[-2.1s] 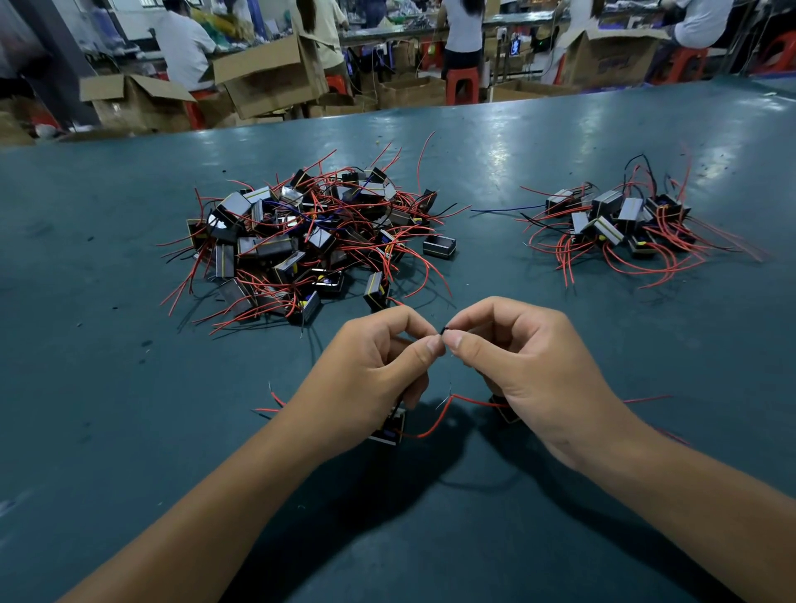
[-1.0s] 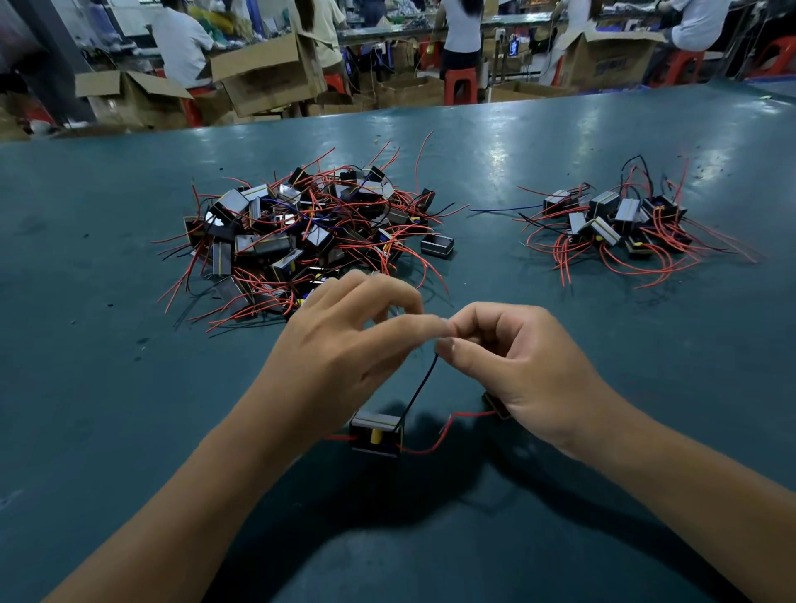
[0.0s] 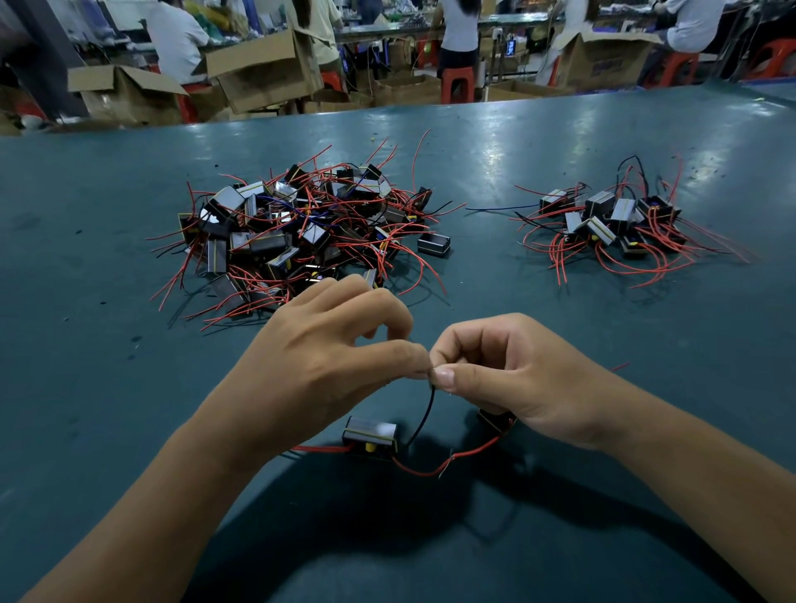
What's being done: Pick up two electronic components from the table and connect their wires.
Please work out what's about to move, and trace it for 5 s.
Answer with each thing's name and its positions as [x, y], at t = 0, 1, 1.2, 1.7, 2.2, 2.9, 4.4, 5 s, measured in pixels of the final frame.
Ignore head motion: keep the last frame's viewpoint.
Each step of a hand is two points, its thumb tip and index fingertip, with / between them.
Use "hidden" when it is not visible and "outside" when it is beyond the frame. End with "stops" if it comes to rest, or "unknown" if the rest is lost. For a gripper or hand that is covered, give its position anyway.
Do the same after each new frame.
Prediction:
left hand: [413, 343]/[416, 351] [419, 356]/[424, 347] [418, 352]/[420, 350] [417, 368]/[414, 385] [417, 351]/[420, 337] [426, 358]/[413, 373] [436, 343]/[417, 374] [427, 350]/[429, 323]
right hand: [430, 378]/[440, 387] [429, 367]/[435, 378] [428, 369]/[435, 379] [425, 370]/[437, 379] [430, 362]/[439, 375] [432, 367]/[441, 373] [437, 357]/[446, 369] [438, 347]/[445, 361]

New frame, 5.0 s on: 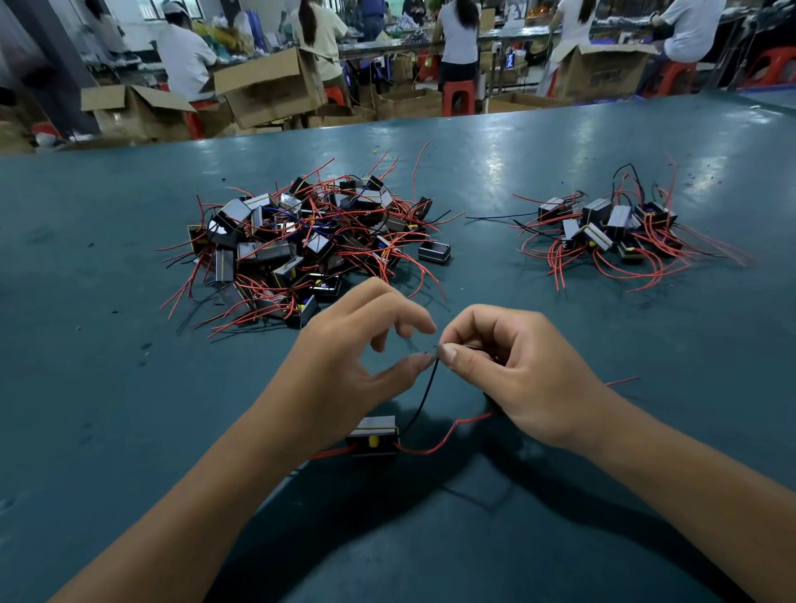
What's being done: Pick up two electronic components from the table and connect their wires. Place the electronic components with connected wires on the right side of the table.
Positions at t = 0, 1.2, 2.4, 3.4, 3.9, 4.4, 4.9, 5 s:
black electronic module with red and black wires: [373, 435] [368, 428] [364, 437] [349, 426] [349, 397] [434, 392] [584, 217] [595, 204]
black electronic module with red and black wires: hidden [501, 399] hidden [494, 393] [478, 372] [458, 382] [602, 204] [615, 194]
black electronic module with red and black wires: [371, 294] [371, 294] [371, 294] [371, 294] [371, 294] [371, 294] [468, 251] [525, 225]
left hand: [427, 353]/[429, 326] [423, 345]/[429, 324] [419, 341]/[414, 336] [414, 346]/[414, 342] [376, 397]/[344, 385] [412, 379]/[414, 387] [405, 342]/[409, 352] [405, 342]/[407, 352]
right hand: [438, 350]/[444, 363] [445, 336]/[449, 349] [429, 356]/[429, 364] [457, 331]/[455, 333] [455, 371]/[470, 347] [415, 417]/[446, 365] [568, 224]/[602, 194] [585, 214]/[616, 185]

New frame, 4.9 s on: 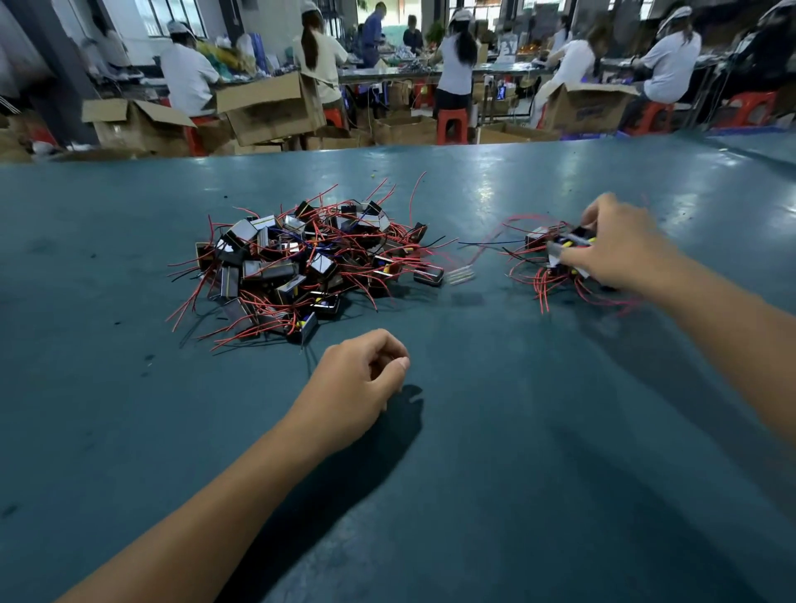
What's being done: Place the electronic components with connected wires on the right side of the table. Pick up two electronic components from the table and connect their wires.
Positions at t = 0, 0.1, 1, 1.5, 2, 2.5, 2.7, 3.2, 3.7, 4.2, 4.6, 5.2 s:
black electronic module with red and black wires: [566, 249] [576, 236] [515, 287] [573, 252] [553, 272] stops
black electronic module with red and black wires: [582, 237] [594, 229] [531, 263] [593, 245] [586, 261] hidden hidden hidden hidden hidden hidden hidden
black electronic module with red and black wires: [460, 275] [513, 253] [405, 376] [399, 394] [359, 362] [347, 352] [351, 352] [356, 330] [337, 346] [349, 370] [354, 383] [364, 400]
black electronic module with red and black wires: hidden hidden [420, 350] [420, 350] [407, 353] [412, 365] [411, 365] [436, 360] [421, 357] [418, 417] [416, 415] [416, 408]
black electronic module with red and black wires: hidden hidden [454, 352] [454, 352] [444, 361] [529, 290] [514, 292] [531, 277] [537, 274] [503, 323] [450, 344] [469, 383]
left hand: [402, 359]/[406, 368] [402, 359]/[404, 368] [413, 338]/[418, 353] [414, 354]/[418, 366] [396, 359]/[404, 343] [355, 368]/[369, 341] [367, 358]/[374, 339] [348, 346]/[367, 324] [361, 303]/[364, 331] [377, 328]/[389, 353] [392, 327]/[401, 374] [409, 345]/[409, 354]
right hand: [552, 254]/[582, 227] [568, 244]/[595, 220] [522, 310]/[524, 249] [568, 271]/[595, 224] [432, 376]/[443, 356] [525, 290]/[540, 292] [512, 294]/[516, 296] [532, 278]/[521, 280] [537, 261]/[520, 265] [494, 297]/[504, 323] [428, 350]/[406, 332] [426, 349]/[426, 350]

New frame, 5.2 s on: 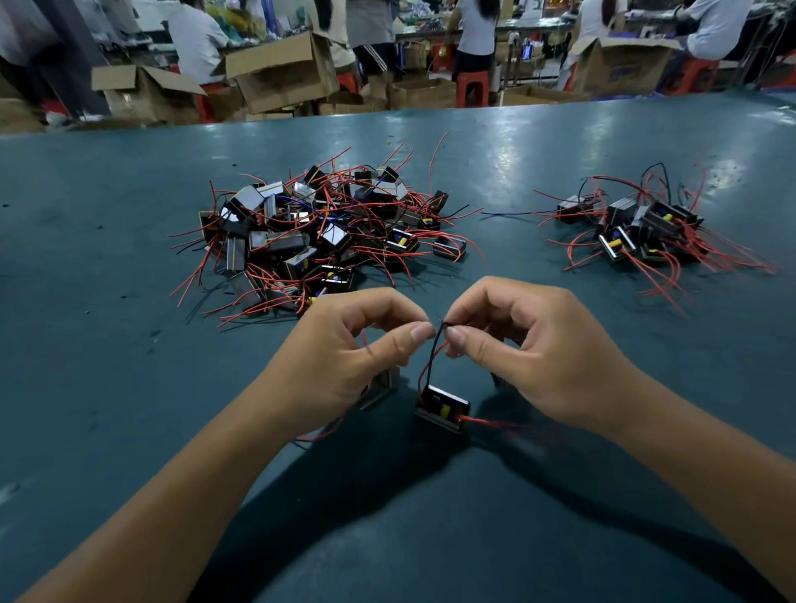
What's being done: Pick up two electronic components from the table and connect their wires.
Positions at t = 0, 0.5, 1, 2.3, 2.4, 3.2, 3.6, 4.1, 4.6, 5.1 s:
black electronic module with red and black wires: [378, 387] hidden hidden [398, 402] [399, 418] [387, 389] [376, 383] [379, 384] [391, 384] [394, 387]
black electronic module with red and black wires: [443, 408] [438, 401] [431, 385] hidden hidden hidden hidden hidden hidden hidden
left hand: [430, 327]/[429, 337] [420, 315]/[417, 330] [440, 332]/[443, 330] [395, 291]/[410, 298] [397, 296]/[408, 305] [397, 396]/[397, 372] [385, 389]/[387, 370] [383, 388]/[388, 372] [394, 391]/[399, 371] [397, 394]/[402, 376]
right hand: [449, 332]/[449, 333] [443, 333]/[440, 333] [457, 320]/[454, 317] [399, 385]/[398, 358] [397, 393]/[396, 376] [456, 364]/[466, 366] [474, 374]/[478, 374] [479, 352]/[498, 356] [492, 345]/[515, 350] [464, 349]/[470, 337]

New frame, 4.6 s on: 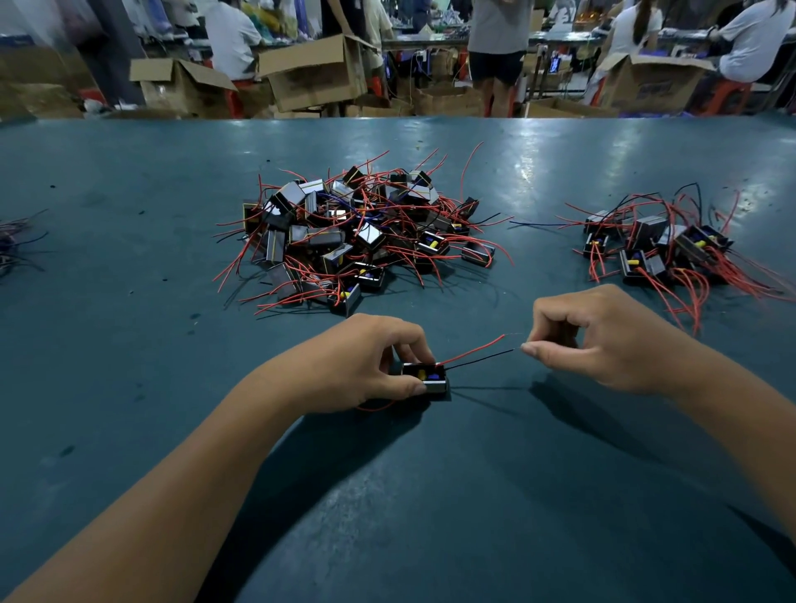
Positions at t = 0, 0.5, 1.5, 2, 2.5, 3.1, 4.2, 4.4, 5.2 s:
black electronic module with red and black wires: [425, 379] [428, 383] [408, 373] [419, 374] stops
black electronic module with red and black wires: hidden hidden hidden hidden [346, 246] [429, 261] [501, 342] [510, 331] [499, 307]
left hand: [426, 387]/[431, 368] [429, 390]/[434, 373] [410, 379]/[416, 362] [335, 265]/[327, 267] [346, 244]/[327, 246] [423, 255]/[434, 266] [505, 309]/[506, 311] [494, 297]/[495, 305] [481, 322]/[503, 320]
right hand: [523, 349]/[546, 355] [501, 350]/[505, 339] [537, 320]/[550, 330] [525, 311]/[534, 324] [519, 313]/[527, 326] [520, 309]/[528, 324] [509, 337]/[528, 351] [519, 327]/[530, 344] [502, 348]/[496, 331]

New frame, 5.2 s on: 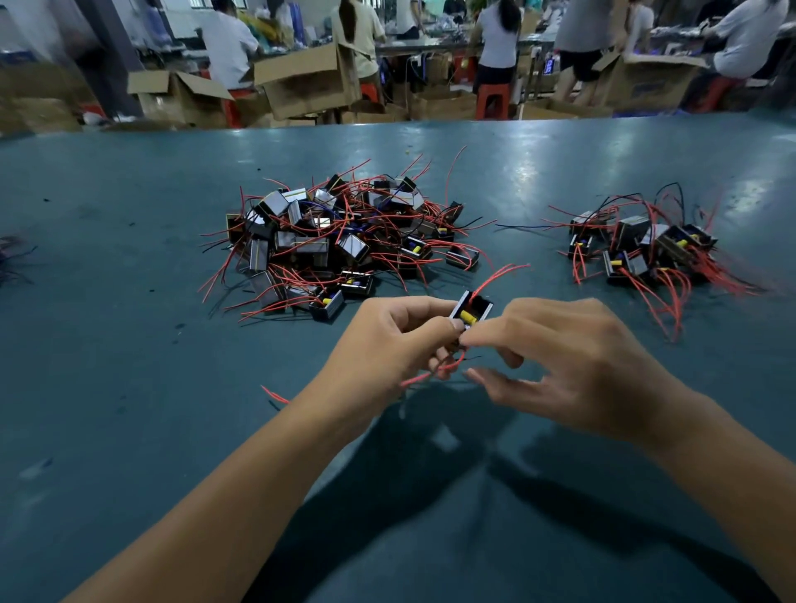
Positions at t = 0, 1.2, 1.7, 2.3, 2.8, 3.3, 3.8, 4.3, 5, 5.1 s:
black electronic module with red and black wires: [470, 312] [501, 352] [515, 327] [499, 315] [521, 317] [532, 347] [534, 345] [531, 350] [514, 372] [513, 371]
left hand: [454, 327]/[475, 325] [474, 337]/[479, 349] [473, 345]/[480, 323] [461, 295]/[460, 309] [422, 270]/[408, 285] [452, 367]/[446, 361] [459, 364]/[449, 352] [472, 362]/[470, 348] [485, 347]/[470, 350] [482, 347]/[463, 357]
right hand: [471, 353]/[466, 336] [472, 341]/[461, 327] [482, 323]/[486, 323] [503, 307]/[500, 310] [504, 307]/[507, 309] [514, 338]/[519, 337] [503, 349]/[511, 339] [506, 316]/[505, 310] [502, 332]/[506, 342] [512, 335]/[512, 345]

